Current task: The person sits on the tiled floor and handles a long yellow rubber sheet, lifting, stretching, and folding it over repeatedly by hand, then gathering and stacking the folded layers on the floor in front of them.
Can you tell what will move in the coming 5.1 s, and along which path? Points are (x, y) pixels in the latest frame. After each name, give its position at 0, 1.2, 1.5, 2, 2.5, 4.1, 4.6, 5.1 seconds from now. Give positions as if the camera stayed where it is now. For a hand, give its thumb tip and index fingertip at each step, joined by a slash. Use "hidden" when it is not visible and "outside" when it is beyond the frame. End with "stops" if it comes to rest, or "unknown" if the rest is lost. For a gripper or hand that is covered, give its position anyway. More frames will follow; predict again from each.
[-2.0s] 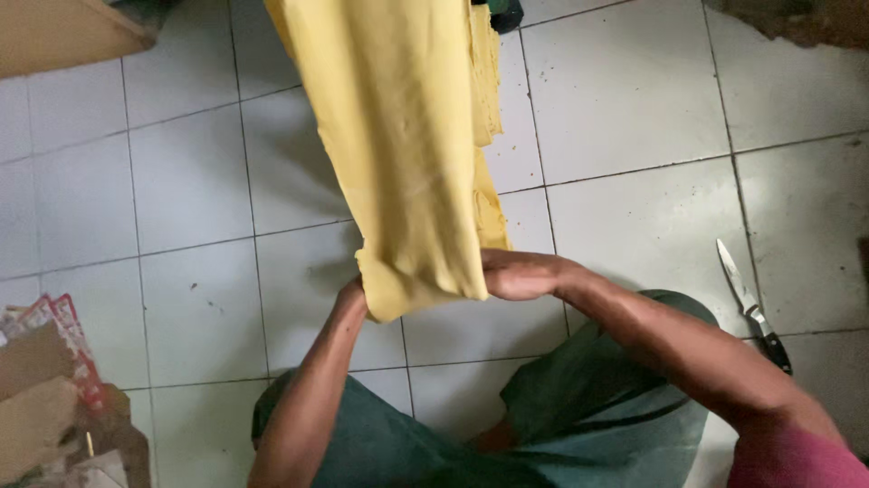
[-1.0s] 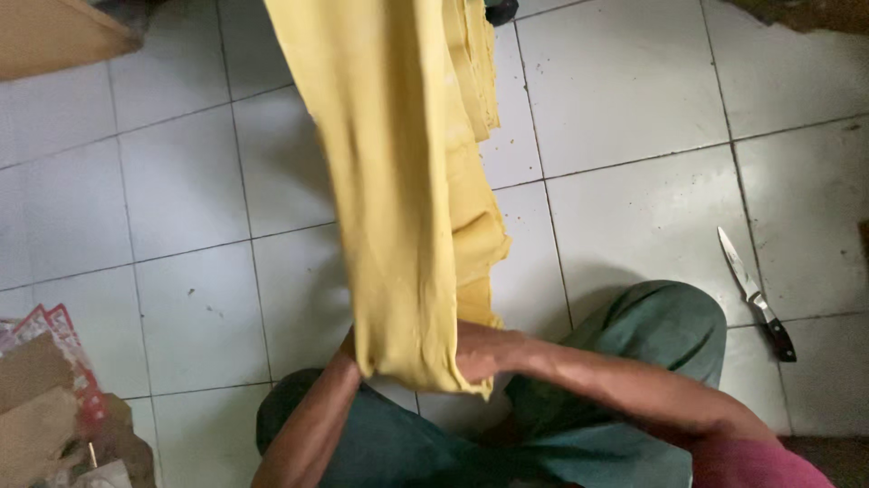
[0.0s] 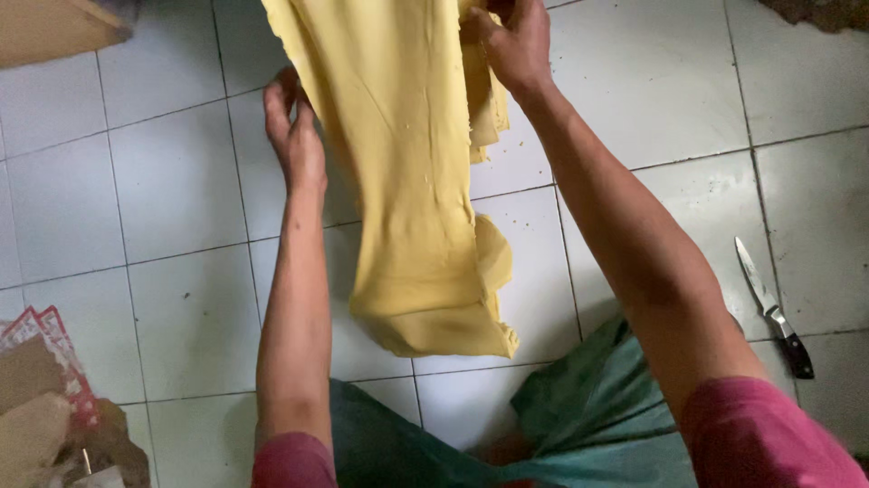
long yellow rubber sheet: (407, 169) (414, 144) (408, 158) (432, 144) (459, 151) (428, 162) stops
left hand: (305, 88)/(292, 67) (384, 203)/(353, 178) (346, 214)/(354, 198) (409, 234)/(408, 213) (464, 306)/(463, 269) outside (298, 110)/(300, 106) (401, 236)/(407, 225)
right hand: outside (442, 241)/(452, 206) (420, 238)/(411, 223) (451, 222)/(457, 190) (524, 268)/(525, 241) outside (493, 92)/(503, 71) (470, 273)/(476, 230)

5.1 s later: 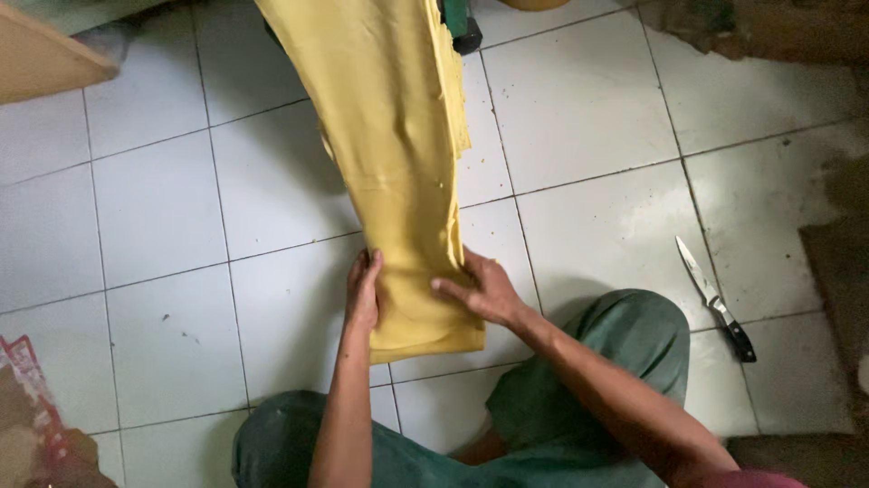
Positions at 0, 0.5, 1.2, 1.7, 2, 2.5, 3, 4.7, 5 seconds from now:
long yellow rubber sheet: (401, 176) (407, 179) (422, 172) (462, 143) (457, 147) (451, 174) (423, 161) (331, 152) (334, 150)
left hand: (376, 251)/(383, 242) (387, 299)/(379, 301) (411, 309)/(398, 291) (442, 359)/(442, 326) (388, 281)/(381, 265) (434, 268)/(415, 233) (417, 284)/(395, 257) (353, 47)/(355, 42) (331, 56)/(328, 49)
right hand: (440, 281)/(445, 242) (460, 280)/(485, 231) (453, 278)/(445, 282) (518, 312)/(504, 312) (527, 297)/(514, 294) (511, 365)/(496, 358) (470, 366)/(460, 361) unknown

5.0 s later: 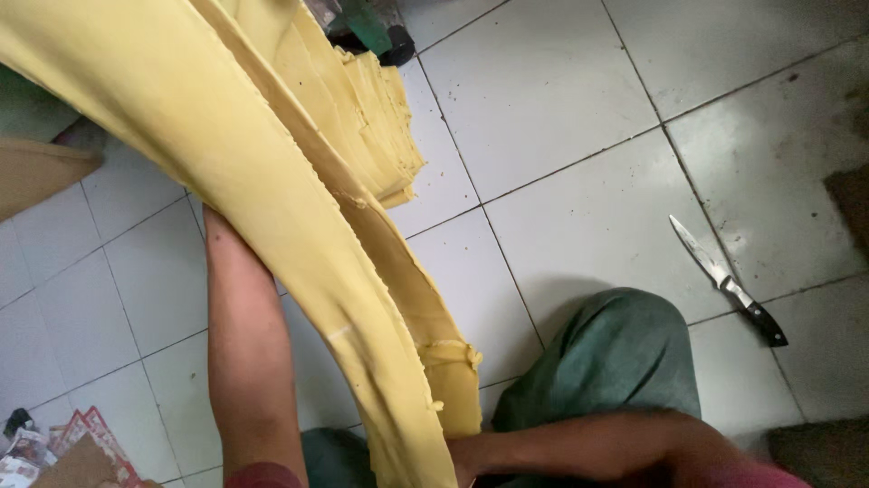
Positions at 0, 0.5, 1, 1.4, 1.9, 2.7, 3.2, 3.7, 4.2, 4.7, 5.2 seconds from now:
long yellow rubber sheet: (278, 203) (285, 212) (299, 260) (353, 248) (350, 209) (354, 196) (309, 176) (298, 171) (288, 162) (247, 151) (194, 86)
left hand: (251, 111)/(252, 101) (269, 250)/(260, 238) (401, 361)/(401, 340) (418, 385)/(420, 364) (454, 387)/(464, 365) (420, 368)/(441, 355) (396, 369)/(419, 355) (374, 312)/(385, 296) (370, 312)/(372, 311) (310, 295)/(328, 274) (314, 256)/(306, 217)
right hand: (402, 486)/(388, 487) (383, 459)/(372, 462) (400, 449)/(392, 453) (417, 369)/(408, 372) (407, 290)/(402, 293) (465, 328)/(450, 338) (443, 288)/(421, 296) (452, 285)/(419, 287) (391, 313)/(380, 297) (357, 299)/(353, 294) (327, 263)/(331, 239)

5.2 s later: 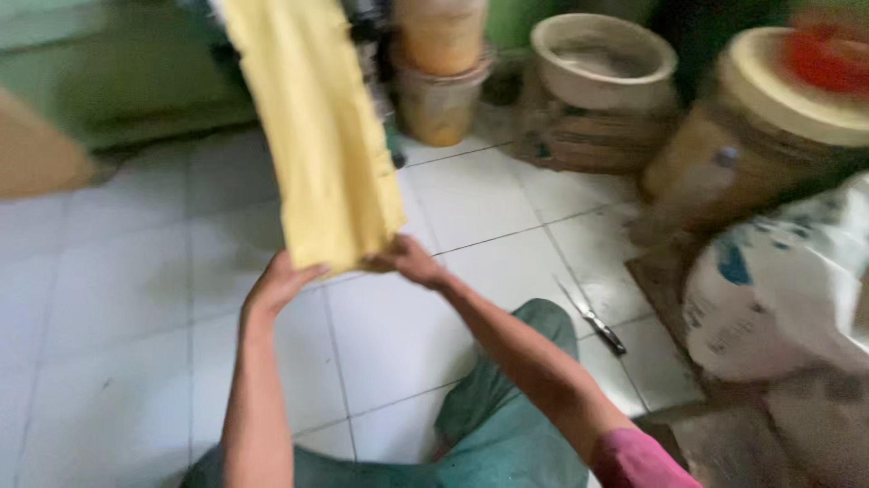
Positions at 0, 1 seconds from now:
long yellow rubber sheet: (319, 136) (334, 169)
left hand: (333, 264)/(331, 240) (329, 212)/(324, 197)
right hand: (358, 255)/(356, 248) (360, 202)/(358, 183)

